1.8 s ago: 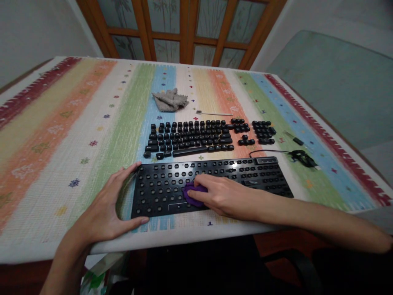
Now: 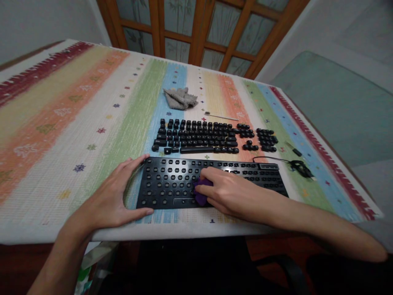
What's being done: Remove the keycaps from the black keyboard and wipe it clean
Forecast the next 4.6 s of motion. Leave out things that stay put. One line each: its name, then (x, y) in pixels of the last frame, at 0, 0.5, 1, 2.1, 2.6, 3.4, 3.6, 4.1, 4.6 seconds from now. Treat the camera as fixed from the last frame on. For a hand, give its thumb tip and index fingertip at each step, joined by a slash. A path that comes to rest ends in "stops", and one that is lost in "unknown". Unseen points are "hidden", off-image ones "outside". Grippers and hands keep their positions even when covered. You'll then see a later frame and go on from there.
purple cleaning cloth: (202, 193) (198, 203) (173, 197) (196, 202) (181, 199) (173, 210) (174, 221) (179, 205) (179, 198)
right hand: (205, 195)/(202, 196) (199, 200)/(196, 203) (181, 199)/(178, 202) (203, 200)/(195, 206) (182, 204)/(180, 202) (180, 207)/(179, 210) (174, 218)/(176, 218) (178, 208)/(179, 205) (176, 205)/(177, 203)

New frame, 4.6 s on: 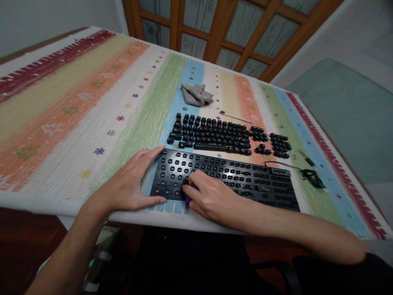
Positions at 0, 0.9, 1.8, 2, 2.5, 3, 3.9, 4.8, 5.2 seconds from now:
purple cleaning cloth: (190, 191) (187, 191) (190, 191) (187, 190) (187, 191) (204, 177) (173, 184) (171, 189) (189, 162)
right hand: (188, 197)/(188, 196) (190, 197)/(188, 196) (192, 197)/(187, 193) (189, 197)/(188, 196) (188, 197)/(187, 197) (206, 179)/(200, 175) (177, 191)/(173, 190) (169, 195)/(177, 192) (197, 163)/(190, 161)

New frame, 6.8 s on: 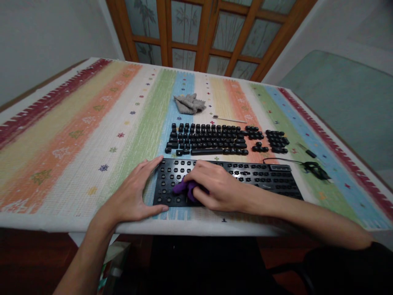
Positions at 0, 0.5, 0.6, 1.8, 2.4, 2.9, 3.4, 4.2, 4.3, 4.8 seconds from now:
purple cleaning cloth: (187, 189) (180, 189) (180, 189) (178, 192) (197, 175) (183, 188) (202, 186) (256, 175) (255, 174) (232, 178)
right hand: (194, 186)/(185, 187) (188, 195)/(181, 194) (187, 196)/(181, 194) (184, 193)/(183, 195) (197, 173)/(188, 170) (187, 195)/(182, 192) (202, 180)/(195, 180) (262, 175)/(252, 172) (261, 174)/(252, 170) (239, 184)/(230, 186)

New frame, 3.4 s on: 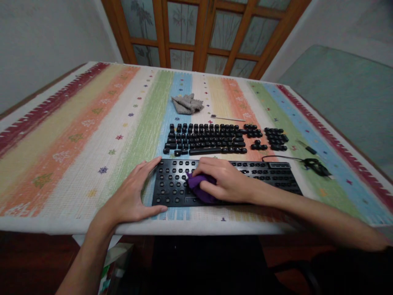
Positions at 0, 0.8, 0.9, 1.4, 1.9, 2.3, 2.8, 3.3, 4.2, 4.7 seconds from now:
purple cleaning cloth: (200, 186) (255, 174) (253, 172) (231, 177) (246, 182) (241, 195) (266, 177) (242, 179) (232, 193) (256, 183)
left hand: (166, 207)/(161, 160) (164, 204)/(163, 160) (164, 202)/(162, 160) (164, 201)/(161, 160) (184, 200)/(186, 166) (225, 215)/(235, 202) (225, 209)/(235, 201) (223, 208)/(232, 205) (219, 203)/(225, 196) (223, 205)/(229, 194)
right hand: (200, 180)/(193, 180) (260, 173)/(250, 170) (259, 172)/(250, 168) (238, 183)/(228, 185) (258, 184)/(246, 182) (250, 203)/(242, 203) (269, 174)/(266, 171) (252, 190)/(249, 197) (239, 208)/(233, 209) (267, 191)/(264, 191)

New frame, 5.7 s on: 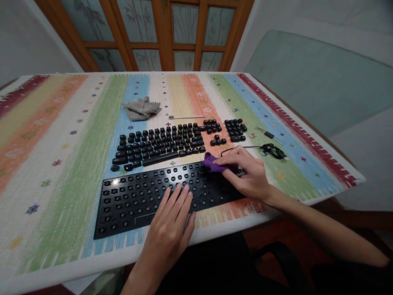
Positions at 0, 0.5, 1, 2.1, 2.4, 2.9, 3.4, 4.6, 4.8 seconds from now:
purple cleaning cloth: (215, 164) (204, 181) (216, 195) (227, 168) (222, 173) (229, 166) (228, 173) (218, 161) (220, 160)
left hand: (191, 213)/(195, 195) (191, 211)/(192, 191) (192, 211)/(192, 191) (198, 212)/(198, 190) (203, 210)/(204, 191) stops
right hand: (224, 167)/(217, 165) (213, 177)/(207, 181) (222, 207)/(219, 211) (238, 173)/(235, 173) (225, 175)/(219, 175) (232, 167)/(227, 168) (234, 175)/(224, 174) (226, 160)/(218, 160) (225, 159)/(219, 159)

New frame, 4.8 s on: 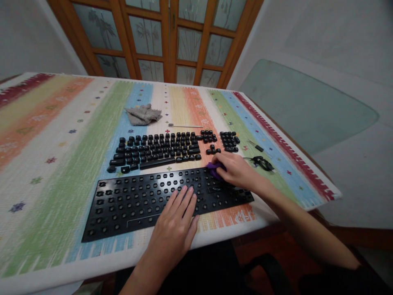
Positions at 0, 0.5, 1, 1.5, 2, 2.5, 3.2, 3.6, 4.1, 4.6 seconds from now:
purple cleaning cloth: (214, 169) (185, 168) (212, 164) (218, 183) (208, 176) (214, 183) (216, 197) (214, 198) (214, 197) (224, 191)
right hand: (219, 167)/(214, 168) (192, 168)/(185, 168) (218, 160)/(210, 160) (231, 183)/(218, 185) (220, 177)/(211, 181) (225, 183)/(219, 189) (228, 198)/(215, 201) (220, 208)/(217, 214) (220, 206)/(214, 209) (235, 191)/(225, 189)

